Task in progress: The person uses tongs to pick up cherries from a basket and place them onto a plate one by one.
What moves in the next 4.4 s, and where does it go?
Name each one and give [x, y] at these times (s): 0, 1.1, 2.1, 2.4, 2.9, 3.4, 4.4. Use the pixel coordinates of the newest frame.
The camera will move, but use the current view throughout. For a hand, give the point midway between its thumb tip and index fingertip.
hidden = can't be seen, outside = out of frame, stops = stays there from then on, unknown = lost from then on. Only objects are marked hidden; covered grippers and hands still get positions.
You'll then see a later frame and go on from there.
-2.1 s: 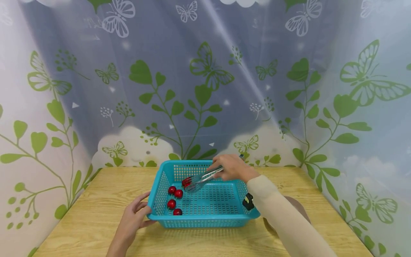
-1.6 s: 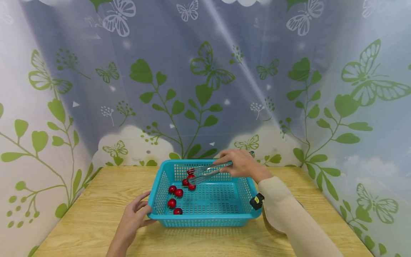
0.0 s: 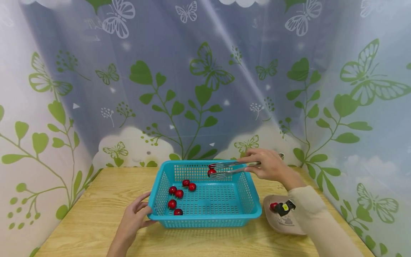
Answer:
metal tongs: [241, 166] [258, 168] [275, 172] [280, 173] [287, 177] [297, 183] [310, 195]
red cherry: [211, 173] [226, 174] [241, 177] [245, 177] [251, 180] [260, 184] [272, 197]
right hand: [239, 165] [255, 167] [269, 171] [273, 173] [279, 176] [287, 181] [299, 192]

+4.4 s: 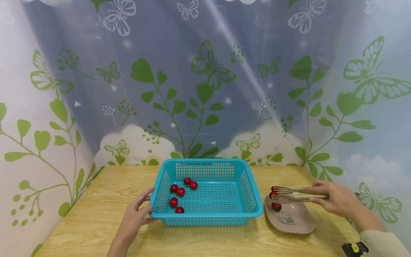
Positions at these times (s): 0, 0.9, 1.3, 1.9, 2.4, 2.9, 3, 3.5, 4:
metal tongs: [311, 194] [313, 198] [317, 200] [322, 202] [324, 205] [322, 199] [320, 196] [308, 177] [296, 169]
red cherry: [274, 196] [275, 199] [278, 200] [285, 203] [286, 207] stops
right hand: [301, 191] [301, 194] [304, 196] [310, 200] [310, 203] [309, 196] [308, 193] [296, 174] [284, 167]

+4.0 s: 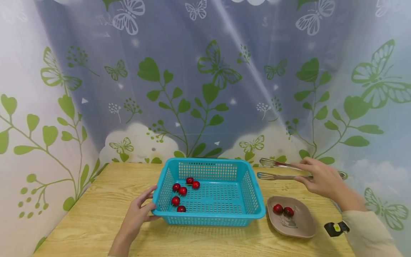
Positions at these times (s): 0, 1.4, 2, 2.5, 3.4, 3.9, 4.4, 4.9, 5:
metal tongs: [300, 172] [255, 169] [245, 170] [236, 172] [227, 171] [223, 173] [219, 173] stops
right hand: [287, 170] [250, 166] [241, 168] [234, 169] [224, 170] [219, 171] [215, 171] [214, 174] [213, 174]

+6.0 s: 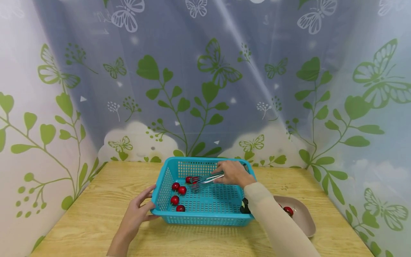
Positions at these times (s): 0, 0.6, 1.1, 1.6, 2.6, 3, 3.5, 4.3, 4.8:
metal tongs: [216, 176] [220, 172] [223, 169] [228, 166] [242, 167] [248, 170] [260, 172] [281, 179] [291, 183]
red cherry: [196, 182] [198, 176] [199, 173] [202, 170] [214, 172] [218, 174] [227, 175] [246, 182] [254, 185]
right hand: [213, 176] [216, 172] [219, 169] [222, 166] [236, 167] [241, 169] [252, 171] [270, 177] [280, 182]

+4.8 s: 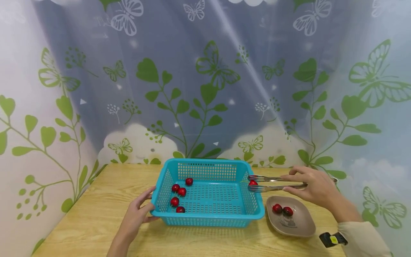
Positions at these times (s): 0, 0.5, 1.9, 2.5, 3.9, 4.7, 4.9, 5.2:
metal tongs: [290, 183] [304, 189] [316, 210] [317, 213] [294, 180] [266, 173] [258, 171] [251, 170]
red cherry: [253, 185] [266, 190] [280, 213] [283, 217] stops
right hand: [278, 182] [291, 188] [303, 207] [303, 211] [283, 179] [257, 172] [253, 170] [245, 168]

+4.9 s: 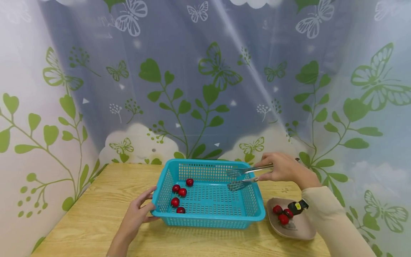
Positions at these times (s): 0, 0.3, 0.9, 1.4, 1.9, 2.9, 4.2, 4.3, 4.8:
metal tongs: [259, 173] [252, 172] [238, 173] [225, 176] [213, 181] [199, 191] [207, 184] [209, 183] [211, 182]
red cherry: [180, 211] [180, 211] [180, 211] [180, 211] [180, 211] [180, 211] [187, 202] stops
right hand: [254, 172] [246, 170] [233, 172] [222, 174] [212, 179] [199, 190] [207, 183] stops

